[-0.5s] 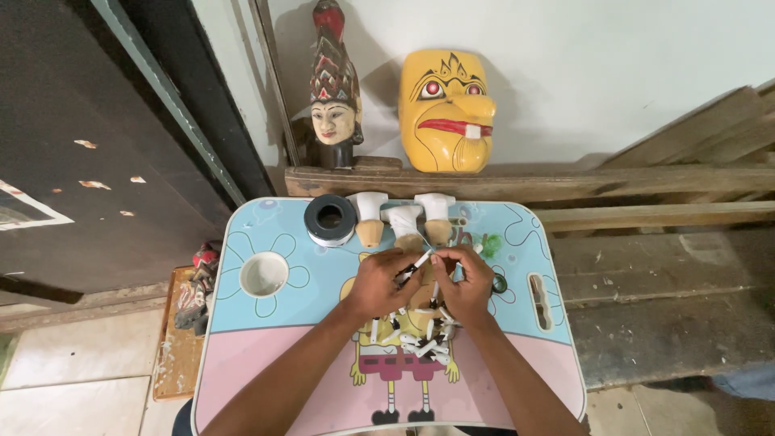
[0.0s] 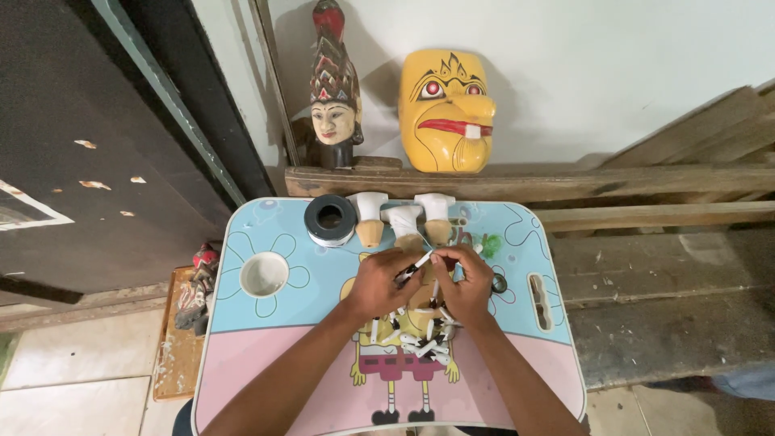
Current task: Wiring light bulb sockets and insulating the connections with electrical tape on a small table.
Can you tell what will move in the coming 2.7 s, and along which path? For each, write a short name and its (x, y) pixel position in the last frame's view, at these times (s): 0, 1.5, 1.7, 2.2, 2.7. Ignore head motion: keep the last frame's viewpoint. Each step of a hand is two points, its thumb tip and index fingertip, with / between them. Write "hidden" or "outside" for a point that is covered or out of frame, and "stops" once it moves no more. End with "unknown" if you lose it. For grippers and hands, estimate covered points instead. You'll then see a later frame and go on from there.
left hand: (424, 269)/(422, 264) (420, 262)/(415, 256) (420, 263)/(413, 257) (413, 249)/(405, 241) (421, 258)/(412, 240)
right hand: (434, 253)/(433, 252) (483, 237)/(476, 238) (491, 233)/(485, 236) (431, 257)/(426, 255) (427, 261)/(422, 257)

